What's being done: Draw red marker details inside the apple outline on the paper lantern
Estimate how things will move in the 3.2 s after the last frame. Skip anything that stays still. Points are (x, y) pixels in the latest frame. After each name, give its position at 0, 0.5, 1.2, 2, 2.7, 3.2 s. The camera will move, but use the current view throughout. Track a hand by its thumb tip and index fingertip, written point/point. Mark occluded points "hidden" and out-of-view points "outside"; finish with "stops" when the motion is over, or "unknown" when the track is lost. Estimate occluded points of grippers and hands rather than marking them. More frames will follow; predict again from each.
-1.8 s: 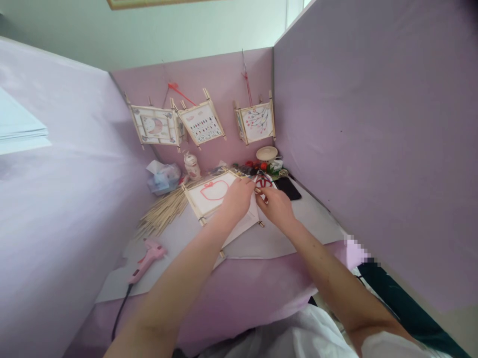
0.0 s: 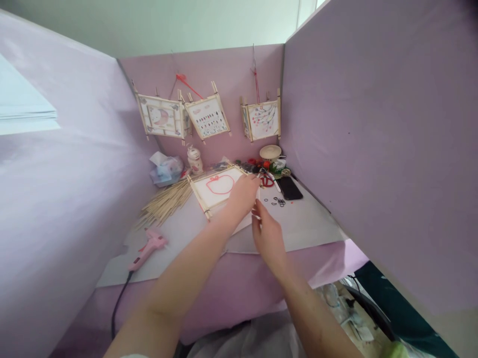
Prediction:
left hand: (255, 187)/(260, 185) (261, 187)/(266, 184) (266, 187)/(264, 188) (262, 185)/(262, 186) (261, 185)/(263, 183) (241, 241)/(240, 240)
right hand: (255, 216)/(253, 198) (264, 189)/(265, 188) (264, 187)/(264, 189) (264, 185)/(263, 189) (263, 185)/(262, 189) (275, 185)/(272, 185)

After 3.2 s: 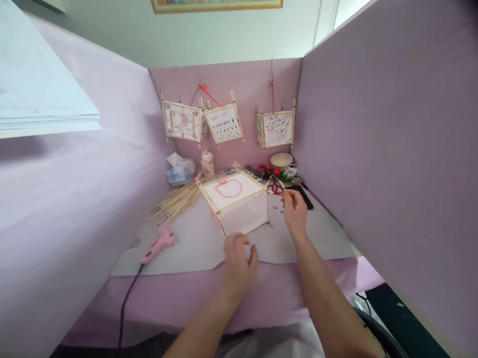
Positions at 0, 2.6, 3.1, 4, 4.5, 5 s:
paper lantern with red apple outlines: (235, 201) hidden hidden (230, 204) (244, 202) (248, 208)

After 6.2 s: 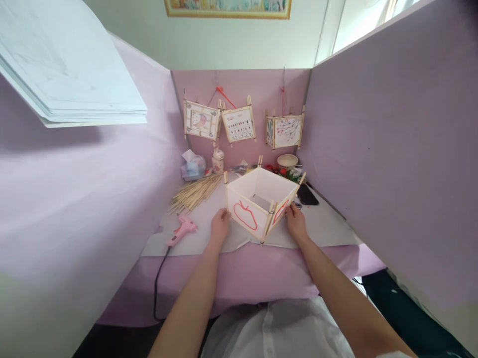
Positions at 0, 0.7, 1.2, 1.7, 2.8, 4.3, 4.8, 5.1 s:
paper lantern with red apple outlines: (261, 201) (257, 194) (254, 191) (267, 186) (252, 190) hidden hidden (239, 198)
left hand: (229, 214)/(231, 211) (229, 212)/(230, 210) (234, 217)/(235, 218) (254, 223)/(254, 222) (234, 215)/(234, 216) unknown
right hand: (287, 208)/(283, 204) (269, 223)/(272, 225) (272, 211)/(271, 211) (282, 206)/(280, 207) (274, 210)/(271, 211) (269, 175)/(267, 176) (260, 178)/(257, 179) (272, 161)/(273, 163)

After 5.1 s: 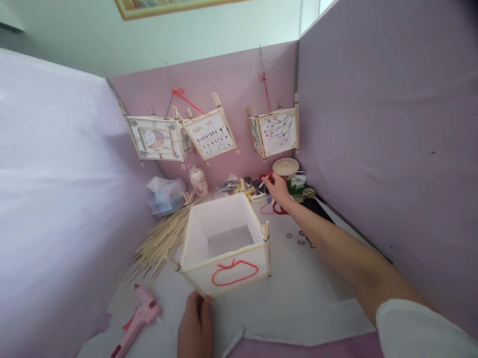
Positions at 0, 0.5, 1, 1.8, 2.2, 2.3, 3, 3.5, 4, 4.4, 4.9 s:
paper lantern with red apple outlines: (224, 246) (233, 242) (232, 247) (229, 247) (225, 244) (228, 246) (244, 254) stops
red marker: (267, 177) (311, 211) (282, 262) (284, 247) (293, 253) (307, 267) (272, 307) (271, 307) (267, 305) (265, 303) (264, 299)
left hand: (208, 296)/(207, 291) (209, 301)/(210, 290) (206, 302)/(206, 294) (219, 278)/(233, 265) (213, 272)/(230, 257) (216, 273)/(232, 259) (232, 282)/(256, 267) stops
right hand: (264, 179)/(266, 182) (311, 205)/(305, 205) (268, 267)/(269, 259) (268, 252)/(268, 248) (295, 264)/(296, 243) (312, 276)/(301, 249) (260, 303)/(254, 291) (252, 295)/(252, 293) (250, 293)/(249, 294) (249, 292)/(248, 291) (247, 290)/(246, 290)

